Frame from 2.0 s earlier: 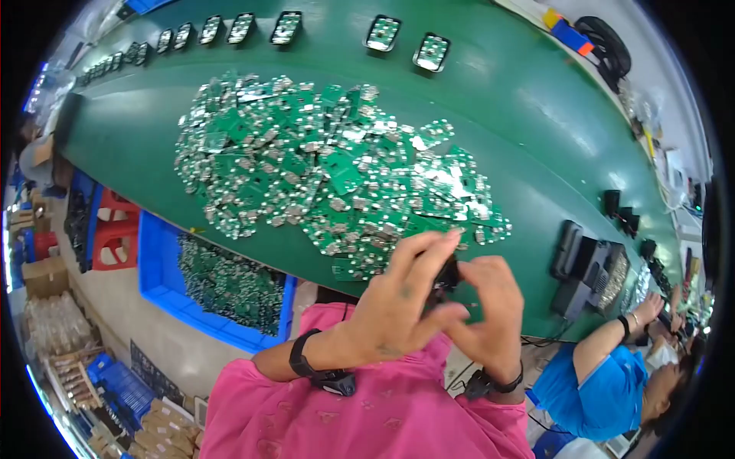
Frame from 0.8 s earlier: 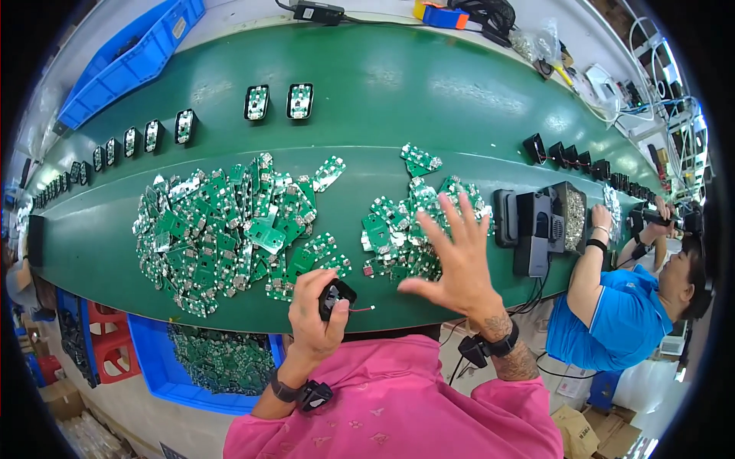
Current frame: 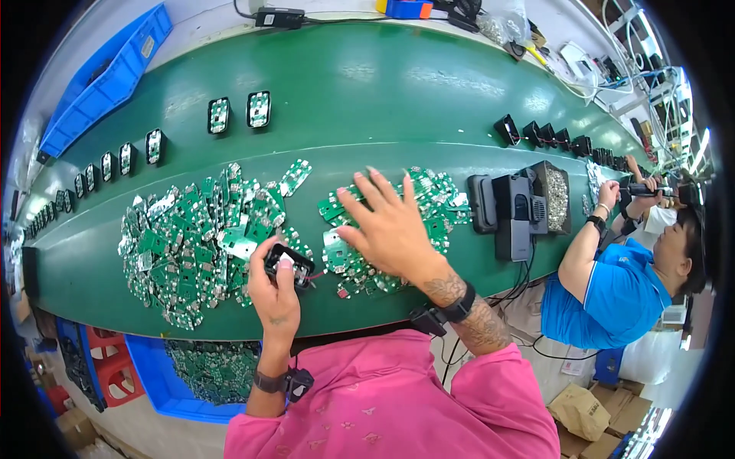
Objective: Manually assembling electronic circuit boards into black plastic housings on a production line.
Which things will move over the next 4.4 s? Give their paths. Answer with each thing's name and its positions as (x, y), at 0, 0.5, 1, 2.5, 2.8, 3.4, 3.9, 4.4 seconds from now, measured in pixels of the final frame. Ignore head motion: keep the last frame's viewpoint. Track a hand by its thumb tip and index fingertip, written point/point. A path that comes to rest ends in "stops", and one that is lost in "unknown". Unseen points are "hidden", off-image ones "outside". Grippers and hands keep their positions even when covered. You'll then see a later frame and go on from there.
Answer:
black plastic housing: (289, 266) (316, 282) (333, 282) (313, 263) (321, 263) (317, 263) (338, 276) (353, 270)
green circuit board: hidden hidden (405, 288) (367, 271) (354, 273) (342, 292) (386, 286) (379, 284)
small heap of green circuit boards: (390, 229) (401, 225) (417, 227) (426, 221) stops
left hand: (282, 261)/(277, 240) (309, 277)/(307, 254) (324, 276)/(327, 252) (336, 279)/(336, 279) (337, 281)/(341, 274) (328, 270)/(331, 281) (366, 289)/(366, 287) (373, 307)/(347, 245)
right hand: (343, 232)/(347, 191) (376, 296)/(369, 255) (433, 287)/(446, 247) (400, 253)/(387, 266) (377, 273)/(366, 246) (370, 311)/(359, 285) (400, 282)/(400, 257) (392, 281)/(396, 265)

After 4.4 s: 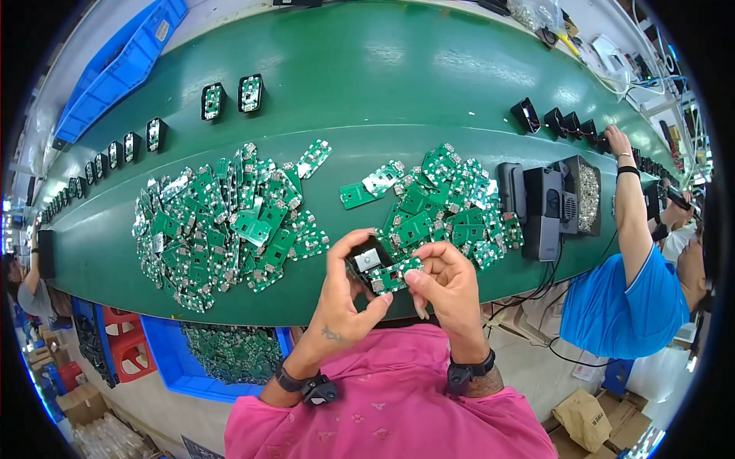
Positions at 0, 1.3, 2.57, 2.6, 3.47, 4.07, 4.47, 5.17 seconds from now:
black plastic housing: (369, 260) (381, 252) (390, 274) (391, 274) (357, 260) (369, 261) (357, 274) (351, 269)
green circuit board: (396, 275) (380, 268) (390, 295) (390, 294) (369, 276) (379, 288) (360, 282) (351, 271)
left hand: (388, 300)/(363, 234) (384, 284)/(369, 235) (381, 305)/(397, 256) (380, 305)/(397, 257) (366, 289)/(342, 235) (356, 279)/(353, 243) (354, 285)/(352, 248) (349, 266)/(353, 243)
right hand: (410, 274)/(415, 257) (379, 277)/(379, 266) (408, 304)/(411, 304) (408, 304)/(411, 304) (373, 288)/(377, 280) (383, 294)/(397, 302) (371, 284)/(392, 295) (366, 268)/(363, 230)

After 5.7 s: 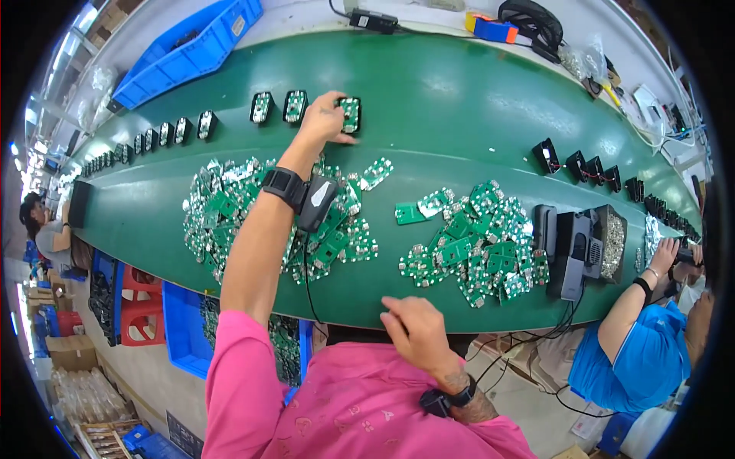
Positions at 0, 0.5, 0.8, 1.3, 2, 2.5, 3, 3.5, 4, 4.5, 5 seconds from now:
black plastic housing: (348, 115) (324, 105) stops
black plastic housing: (546, 156) (546, 156) (544, 161) (435, 119) (374, 268) (381, 252) (392, 256) (420, 251) (422, 254) (425, 277) (415, 226)
green circuit board: (348, 115) (324, 105) stops
green circuit board: (436, 202) (436, 202) (436, 202) (436, 202) (448, 201) (395, 279) (408, 283) (428, 276) (428, 273) (421, 291) (421, 262)
left hand: (342, 108)/(345, 97) (490, 145)/(480, 115) (544, 176)/(541, 136) (431, 140)/(416, 86) (386, 279)/(402, 261) (390, 283)/(408, 247) (398, 285)/(421, 249) (425, 292)/(417, 228) (422, 281)/(423, 234) (424, 299)/(427, 253) (410, 265)/(422, 220)
right hand: (390, 315)/(390, 298) (388, 321)/(389, 310) (384, 324)/(386, 312) (406, 274)/(411, 257) (460, 204)/(456, 196) (411, 274)/(414, 261) (422, 280)/(425, 273) (444, 273)/(447, 267) (430, 288)/(434, 272) (421, 293)/(420, 283) (432, 275)/(437, 270)

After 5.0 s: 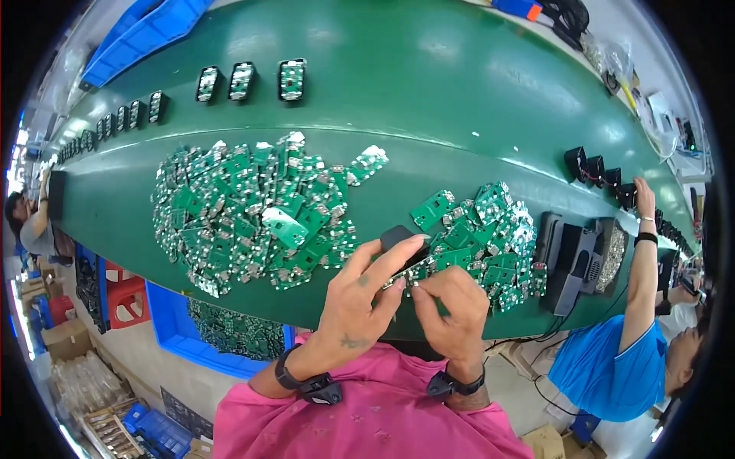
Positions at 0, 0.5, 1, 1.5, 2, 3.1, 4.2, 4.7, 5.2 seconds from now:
black plastic housing: (403, 247) (421, 262) (399, 265) (351, 255) (351, 239) (379, 286) (377, 290) (335, 231) (288, 91)
green circuit board: (407, 274) (400, 273) (394, 271) (387, 269) (365, 265) (376, 305) (376, 292) (337, 232) (288, 91)
left hand: (395, 283)/(412, 236) (402, 296)/(438, 260) (380, 296)/(415, 263) (356, 276)/(361, 236) (341, 245)/(351, 214) (355, 297)/(360, 259) (369, 289)/(369, 264) (323, 223)/(324, 194) (266, 65)/(274, 42)
right hand: (419, 290)/(425, 287) (426, 298)/(432, 296) (404, 300)/(405, 293) (385, 283)/(401, 280) (373, 282)/(381, 275) (383, 331)/(388, 333) (390, 300)/(396, 265) (365, 300)/(377, 265) (331, 326)/(335, 322)

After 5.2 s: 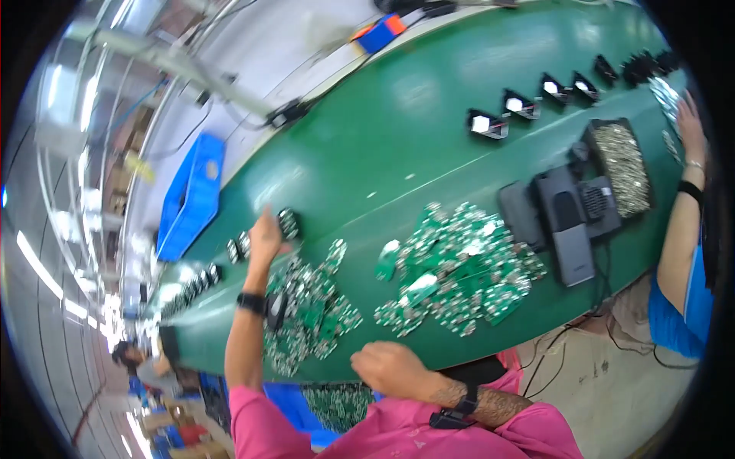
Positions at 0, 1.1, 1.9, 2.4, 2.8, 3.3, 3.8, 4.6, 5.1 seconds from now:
black plastic housing: (487, 125) (330, 195) (380, 337) (411, 334) (400, 342) (406, 332) (390, 321) (380, 326) (374, 321)
green circuit board: hidden hidden (435, 309) (425, 338) (419, 342) (411, 336) (409, 332) (408, 334) (396, 331)
left hand: (286, 213)/(283, 197) (366, 223)/(339, 162) (381, 334)/(402, 339) (419, 348)/(425, 346) (409, 358)/(410, 308) (412, 346)/(414, 310) (402, 343)/(396, 311) (392, 350)/(384, 321) (389, 340)/(376, 310)
right hand: (367, 366)/(369, 362) (410, 340)/(411, 332) (428, 332)/(436, 283) (425, 369)/(429, 307) (427, 369)/(419, 310) (419, 340)/(416, 322) (413, 338)/(416, 332) (408, 348)/(409, 347) (402, 341)/(404, 341)

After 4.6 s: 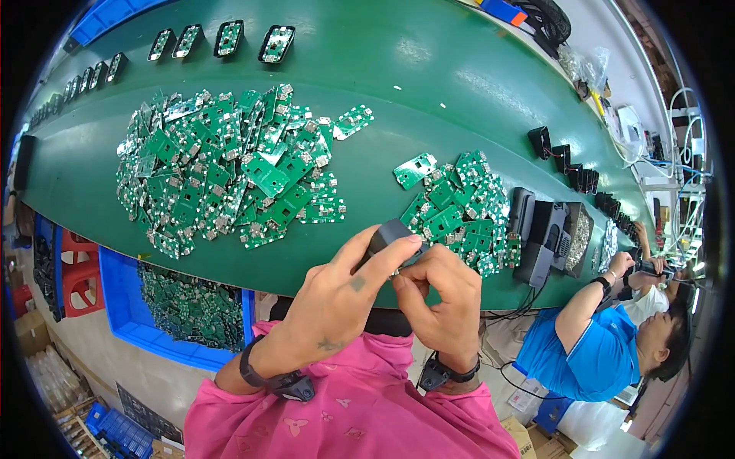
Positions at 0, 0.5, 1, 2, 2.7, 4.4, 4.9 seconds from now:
black plastic housing: (396, 243) (382, 231) (344, 237) (365, 232) (389, 242) (391, 246) (371, 224)
green circuit board: (408, 263) (385, 252) (348, 258) (369, 251) (384, 272) (390, 250) (371, 228)
left hand: (378, 278)/(412, 239) (370, 261)/(388, 217) (357, 272)/(341, 214) (358, 255)/(373, 223) (372, 260)/(394, 226) (383, 242)/(388, 219) (365, 220)/(368, 191)
right hand: (399, 280)/(407, 280) (389, 268)/(395, 269) (362, 270)/(363, 259) (377, 255)/(372, 273) (392, 273)/(394, 282) (396, 251)/(404, 220) (382, 224)/(385, 192)

